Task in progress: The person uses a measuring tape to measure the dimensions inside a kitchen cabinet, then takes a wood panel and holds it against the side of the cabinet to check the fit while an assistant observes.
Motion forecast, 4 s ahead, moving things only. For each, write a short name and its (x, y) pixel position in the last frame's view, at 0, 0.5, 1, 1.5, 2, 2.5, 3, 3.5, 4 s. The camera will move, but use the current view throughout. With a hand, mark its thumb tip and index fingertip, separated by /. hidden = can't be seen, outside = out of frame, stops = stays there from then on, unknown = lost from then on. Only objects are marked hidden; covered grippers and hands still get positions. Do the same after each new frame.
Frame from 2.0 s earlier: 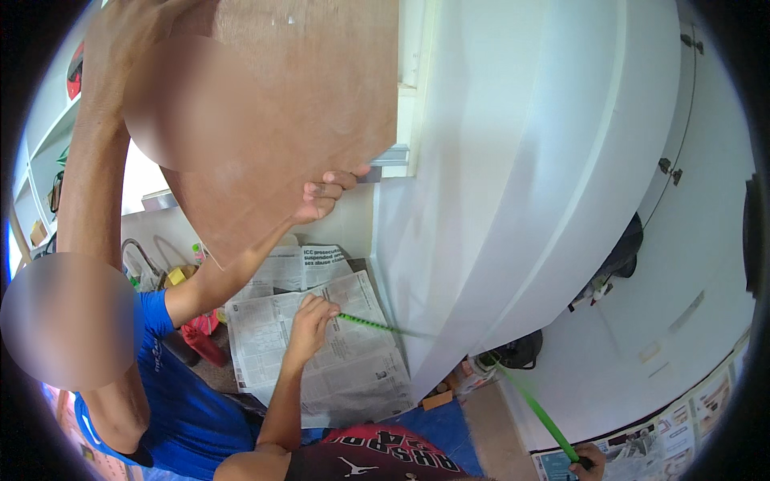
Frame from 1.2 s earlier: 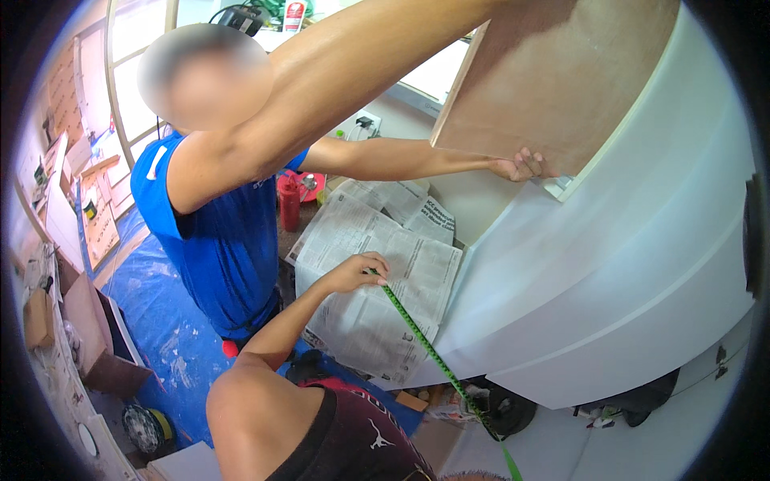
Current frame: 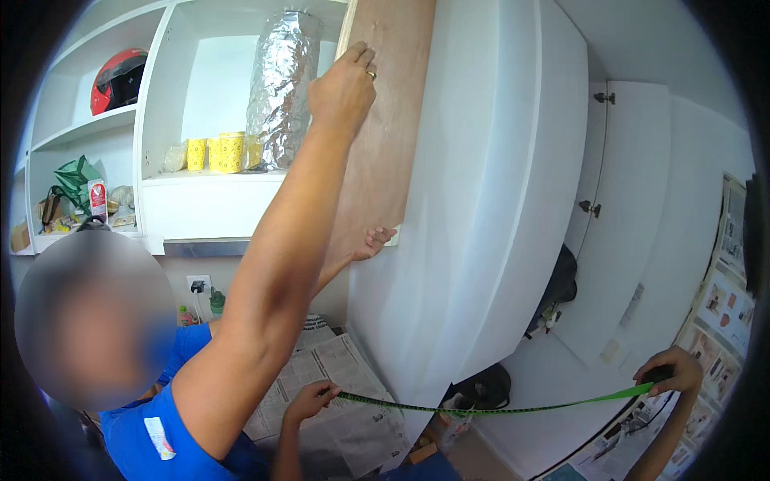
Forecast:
green tape measure with black case: (656, 378) (689, 349) (586, 352) (522, 414) outside hidden hidden hidden hidden
left hand: (326, 378)/(327, 379) (370, 455)/(368, 452) outside unknown
right hand: (645, 399)/(640, 379) (682, 366)/(682, 349) (593, 342)/(582, 340) (527, 387)/(513, 380) unknown

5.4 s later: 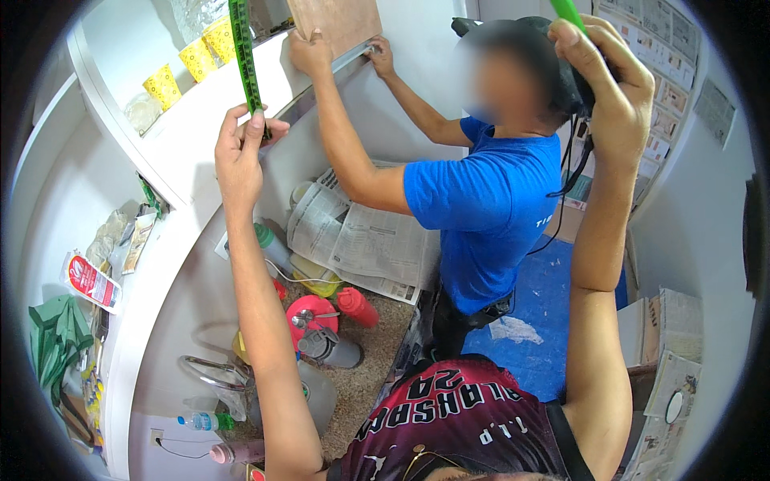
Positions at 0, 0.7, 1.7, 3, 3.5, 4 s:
green tape measure with black case: (580, 42) outside outside outside hidden hidden
left hand: (256, 110)/(267, 111) (258, 35)/(264, 37) (261, 36)/(257, 28) (255, 28)/(260, 26) (255, 17)/(268, 7) (319, 85)/(310, 86)
right hand: (568, 35)/(558, 29) outside outside outside unknown

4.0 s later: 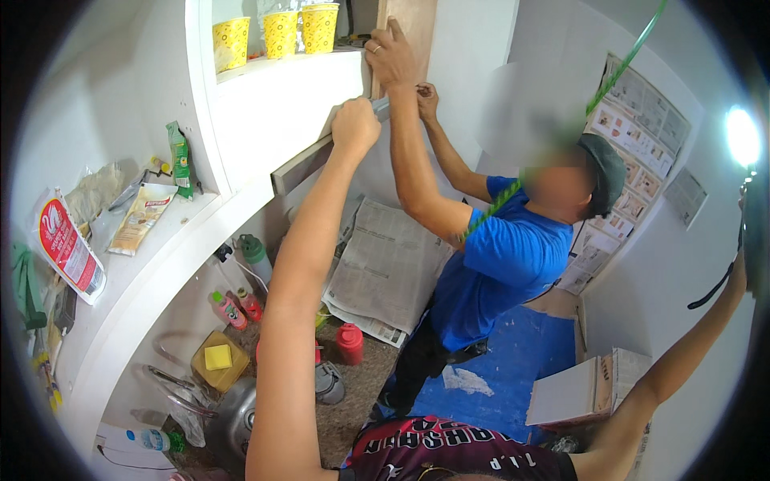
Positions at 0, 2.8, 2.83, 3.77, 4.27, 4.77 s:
green tape measure with black case: (746, 222) (667, 145) (666, 149) (664, 193) (688, 185) (699, 58)
left hand: (375, 115)/(363, 112) (387, 77)/(377, 58) (384, 80)/(374, 62) (355, 89)/(341, 70) (353, 64)/(355, 59) outside
right hand: (746, 219)/(744, 225) (645, 126)/(650, 111) (643, 129)/(647, 113) (647, 183)/(651, 168) (673, 173)/(682, 169) (674, 38)/(675, 46)

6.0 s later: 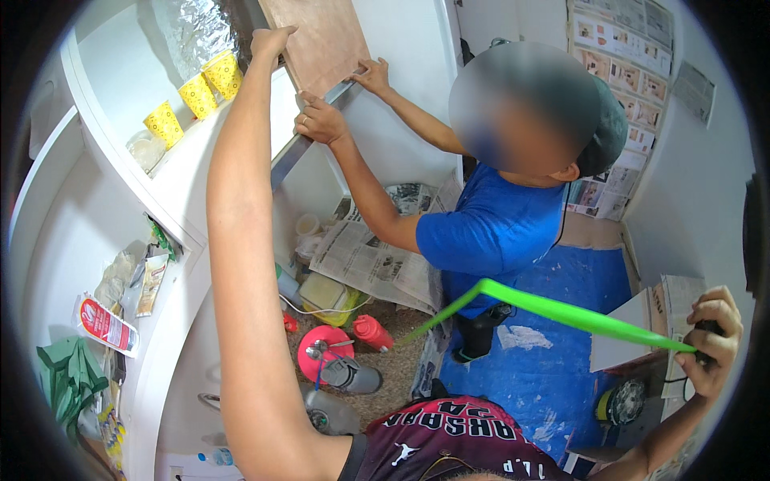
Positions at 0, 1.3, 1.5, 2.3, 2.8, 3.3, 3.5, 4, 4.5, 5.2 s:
green tape measure with black case: (706, 343) (678, 343) (684, 333) (662, 333) (630, 332) (546, 286) (556, 175) (618, 93) hidden (439, 245)
left hand: (293, 27)/(274, 39) (255, 19)/(224, 27) (267, 11)/(248, 13) (212, 102)/(207, 99) (219, 81)/(216, 57) (392, 157)/(401, 107) (446, 274)/(448, 223) (390, 263)/(397, 258) (399, 236)/(405, 232) (421, 200)/(426, 188)
right hand: (668, 366)/(694, 341) (652, 371)/(660, 347) (659, 363)/(665, 338) (641, 359)/(644, 337) (612, 353)/(616, 339) (534, 302)/(541, 283) (524, 204)/(523, 182) (610, 153)/(590, 107) (663, 208)/(656, 105) (419, 249)/(427, 215)

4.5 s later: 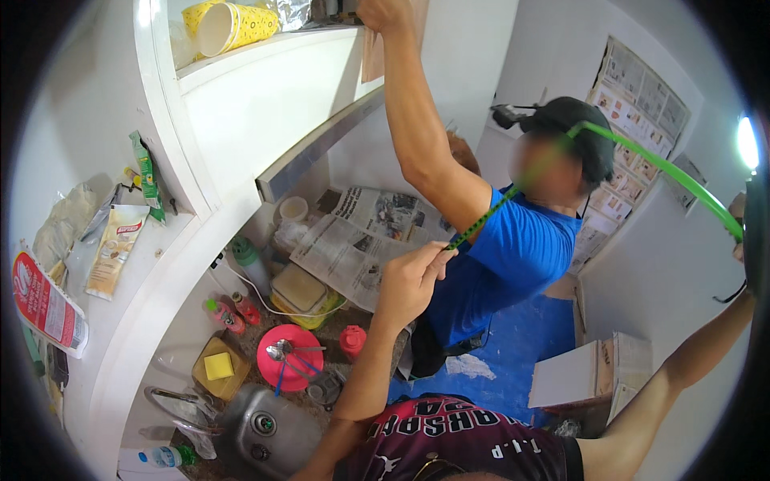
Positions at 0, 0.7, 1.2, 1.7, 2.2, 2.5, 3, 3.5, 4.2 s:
green tape measure with black case: (746, 238) (497, 275) (514, 253) (505, 220) (528, 214) (534, 219) (495, 320) (508, 357) (508, 362)
left hand: (445, 256)/(449, 252) (505, 229)/(507, 218) outside outside (439, 2)/outside (429, 18)/(414, 7) (405, 41)/(403, 34) (407, 40)/(403, 16) (403, 40)/(397, 14)
right hand: (674, 281)/(689, 210) (469, 274)/(479, 240) (487, 235)/(481, 225) (485, 204)/(482, 195) (506, 197)/(502, 188) (513, 201)/(508, 191) (477, 322)/(471, 315) (498, 365)/(492, 358) (503, 367)/(499, 361)

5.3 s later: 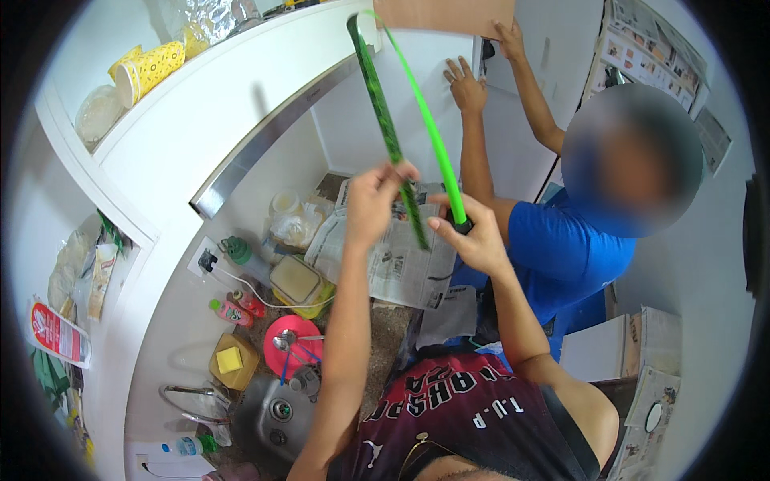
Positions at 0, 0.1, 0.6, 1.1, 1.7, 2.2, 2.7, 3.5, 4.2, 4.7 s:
green tape measure with black case: (461, 222) (473, 220) (519, 140) (464, 64) (472, 42) (467, 40) (472, 37) (467, 36) (471, 32) (469, 30)
left hand: (404, 166)/(414, 174) (372, 128)/(383, 134) outside outside outside outside outside stops
right hand: (435, 223)/(438, 200) (442, 220)/(446, 192) (518, 124)/(506, 116) (452, 47)/(453, 41) (454, 26)/(458, 23) (445, 24)/(450, 21) (446, 21)/(451, 18) (440, 18)/(445, 16) (442, 13)/(446, 6) (440, 12)/(445, 9)

